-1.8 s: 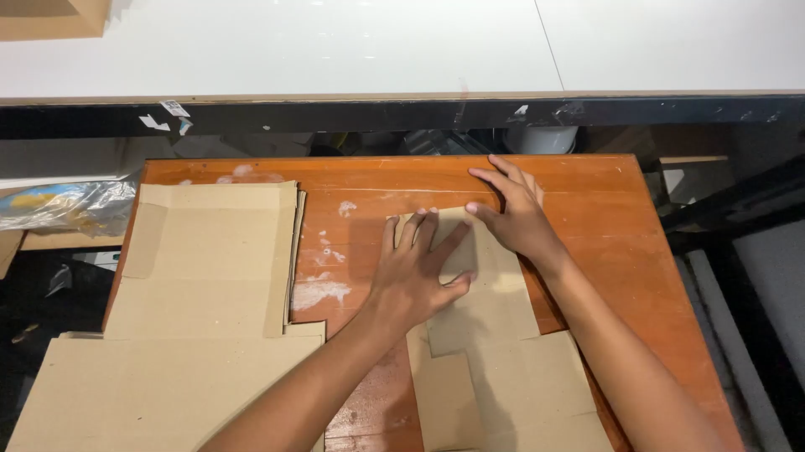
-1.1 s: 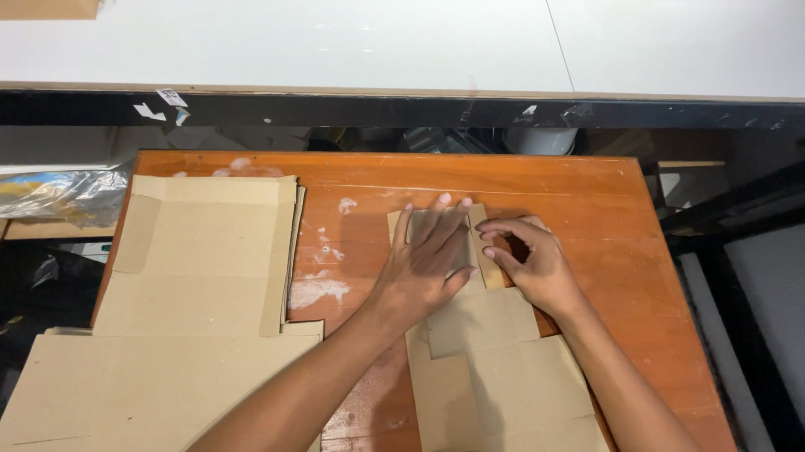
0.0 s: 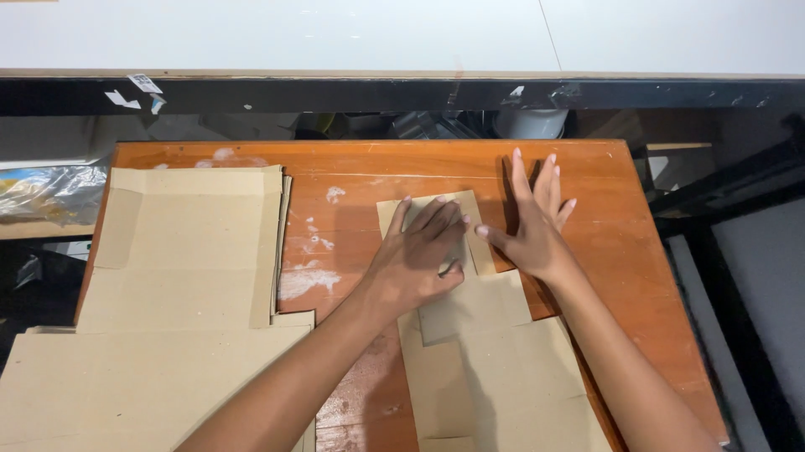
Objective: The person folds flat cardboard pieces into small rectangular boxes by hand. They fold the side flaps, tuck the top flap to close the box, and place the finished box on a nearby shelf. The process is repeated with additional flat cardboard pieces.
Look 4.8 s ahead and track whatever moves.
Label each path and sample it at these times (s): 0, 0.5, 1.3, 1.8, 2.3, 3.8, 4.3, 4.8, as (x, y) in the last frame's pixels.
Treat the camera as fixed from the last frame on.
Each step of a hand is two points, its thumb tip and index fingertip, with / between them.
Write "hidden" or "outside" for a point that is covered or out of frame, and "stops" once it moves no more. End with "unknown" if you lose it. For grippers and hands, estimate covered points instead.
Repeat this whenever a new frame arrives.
brown cardboard box blank: (473, 324) (475, 324) (481, 332) (466, 333) (464, 335) (464, 336) (450, 333) (449, 331)
left hand: (462, 267)/(467, 229) (461, 265)/(468, 229) (472, 268)/(464, 233) (479, 282)/(466, 225) (478, 282)/(468, 225) (483, 291)/(513, 259) (482, 340)/(512, 280) (479, 336)/(509, 294)
right hand: (478, 236)/(515, 150) (487, 256)/(512, 173) (536, 310)/(518, 267) (495, 295)/(506, 253) (497, 321)/(514, 226) (569, 384)/(571, 334) (493, 397)/(483, 366) (486, 325)/(527, 253)

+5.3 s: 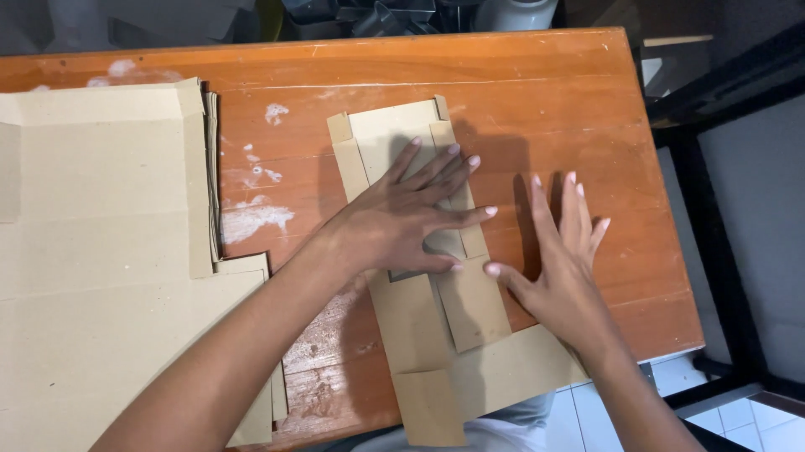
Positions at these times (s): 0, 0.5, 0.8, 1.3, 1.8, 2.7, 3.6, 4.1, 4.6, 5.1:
brown cardboard box blank: (428, 264) (429, 265) (431, 253) (424, 252) (414, 256) (417, 256) (414, 257) (429, 266) (448, 283) (432, 278)
left hand: (456, 266)/(492, 216) (457, 266)/(489, 212) (460, 248)/(481, 198) (446, 227)/(478, 229) (478, 335)/(477, 317) (491, 324)/(484, 312) (483, 324)/(475, 312) (503, 330)/(501, 320) (476, 411)/(472, 341) outside/(429, 376)
right hand: (484, 263)/(534, 177) (510, 366)/(547, 262) (549, 365)/(601, 285) (495, 398)/(497, 374) (515, 352)/(535, 305) (509, 302)/(563, 209) (523, 344)/(566, 246) (513, 309)/(516, 241) (531, 423)/(452, 289) (496, 340)/(506, 264)

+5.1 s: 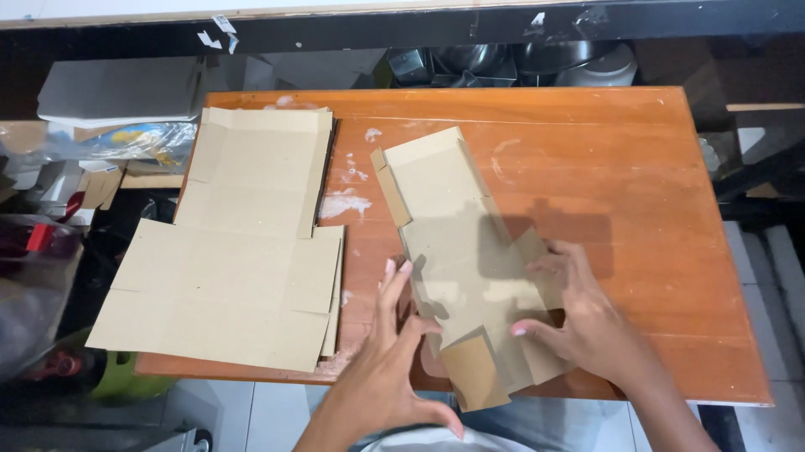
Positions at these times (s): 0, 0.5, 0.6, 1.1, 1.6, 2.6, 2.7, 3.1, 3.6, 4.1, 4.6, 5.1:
brown cardboard box blank: (460, 257) (464, 249) (463, 246) (463, 245) (457, 236) (467, 220) (472, 225) (472, 248) (472, 248) (479, 265) (478, 271) (474, 276)
left hand: (468, 437)/(444, 329) (443, 344)/(419, 282) (448, 340)/(410, 269) (431, 392)/(454, 275) (419, 285)/(417, 267) (406, 245)/(394, 196) (415, 234)/(405, 200) (421, 238)/(415, 212) (416, 236)/(425, 213) (416, 252)/(423, 231) (433, 293)/(418, 230) (421, 273)/(420, 232)
right hand: (511, 325)/(533, 268) (515, 417)/(525, 279) (480, 418)/(512, 272) (470, 403)/(524, 274) (513, 278)/(526, 231) (527, 254)/(530, 198) (518, 237)/(503, 210) (504, 238)/(509, 221) (537, 224)/(524, 245) (527, 234)/(522, 211) (521, 244)/(513, 207) (564, 290)/(568, 286)

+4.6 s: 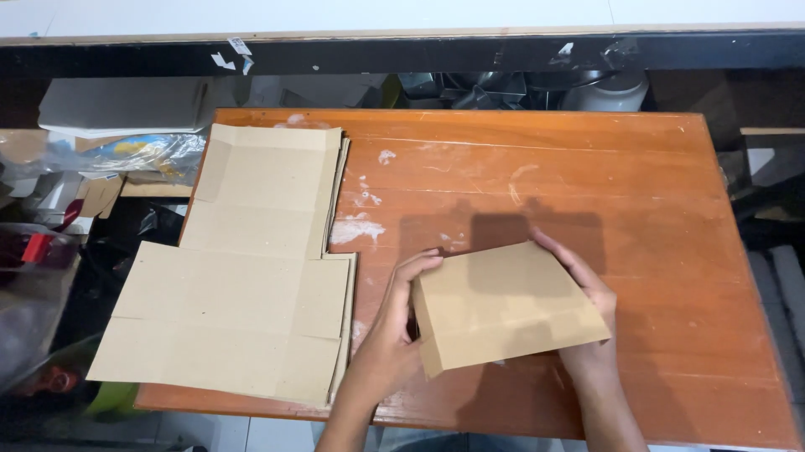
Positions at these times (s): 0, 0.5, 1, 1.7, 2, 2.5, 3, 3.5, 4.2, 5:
brown cardboard box blank: (503, 305) (499, 310) (498, 306) (499, 308) (496, 302) (492, 287) (493, 280) (487, 282) (487, 280) (500, 278)
left hand: (458, 330)/(441, 261) (444, 308)/(443, 264) (438, 305)/(443, 264) (456, 327)/(447, 268) (410, 295)/(427, 257) (380, 312)/(434, 268) (416, 312)/(411, 242) (411, 300)/(402, 240) (415, 309)/(414, 259) (423, 315)/(428, 268)
right hand: (547, 276)/(538, 236) (591, 326)/(598, 324) (578, 314)/(593, 305) (588, 332)/(572, 312) (574, 333)/(575, 307) (568, 337)/(572, 300) (562, 331)/(567, 295) (551, 328)/(561, 296) (546, 328)/(562, 294) (555, 327)/(571, 287)

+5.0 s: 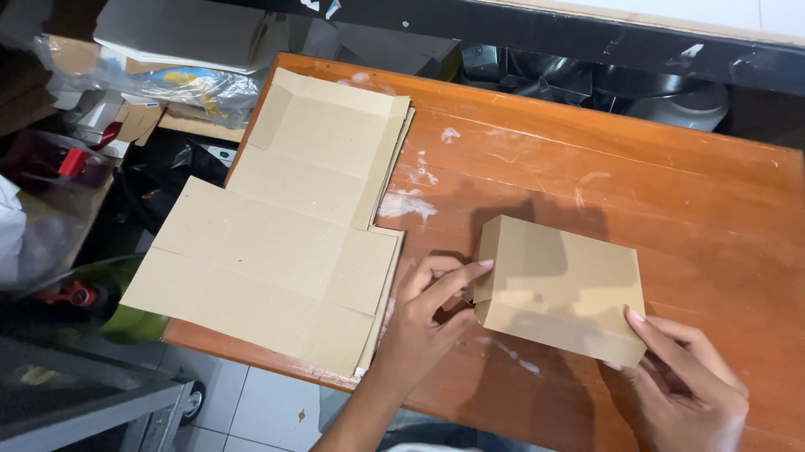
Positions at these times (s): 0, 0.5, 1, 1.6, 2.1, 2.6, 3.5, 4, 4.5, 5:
brown cardboard box blank: (560, 288) (559, 292) (563, 289) (565, 284) (566, 294) (567, 278) (571, 306) (598, 222) outside outside
brown cardboard box blank: (289, 213) (289, 213) (289, 213) (289, 213) (289, 213) (289, 213) (289, 213) (289, 213) (289, 213) (321, 211)
left hand: (467, 310)/(488, 263) (467, 311)/(484, 280) (471, 303)/(485, 280) (486, 308)/(487, 295) (536, 391)/(478, 340) (515, 318)/(475, 317) (509, 357)/(529, 246) (499, 362)/(458, 209) (248, 336)/(261, 319) (275, 337)/(274, 315)
right hand: (607, 350)/(634, 312) (602, 360)/(633, 319) (644, 339)/(644, 322) (635, 335)/(635, 318) (625, 332)/(628, 315) (616, 341)/(628, 314) (616, 371)/(637, 217) (659, 303)/(670, 178) outside outside

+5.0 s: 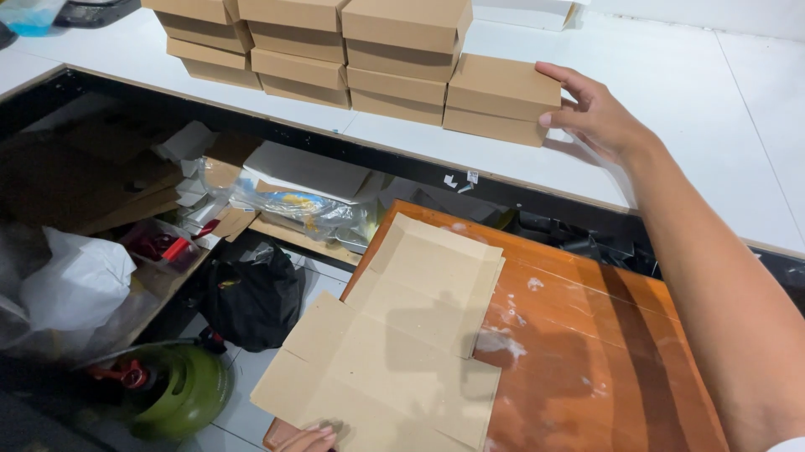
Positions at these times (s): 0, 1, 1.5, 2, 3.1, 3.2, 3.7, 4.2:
brown cardboard box blank: (402, 333) (412, 362) (503, 408) outside (668, 412) (658, 407) (666, 404) (663, 411)
left hand: outside/(337, 433) outside/(418, 437) outside outside outside outside outside/(611, 432) outside/(624, 442)
right hand: (543, 121)/(536, 68) outside outside outside outside outside outside outside

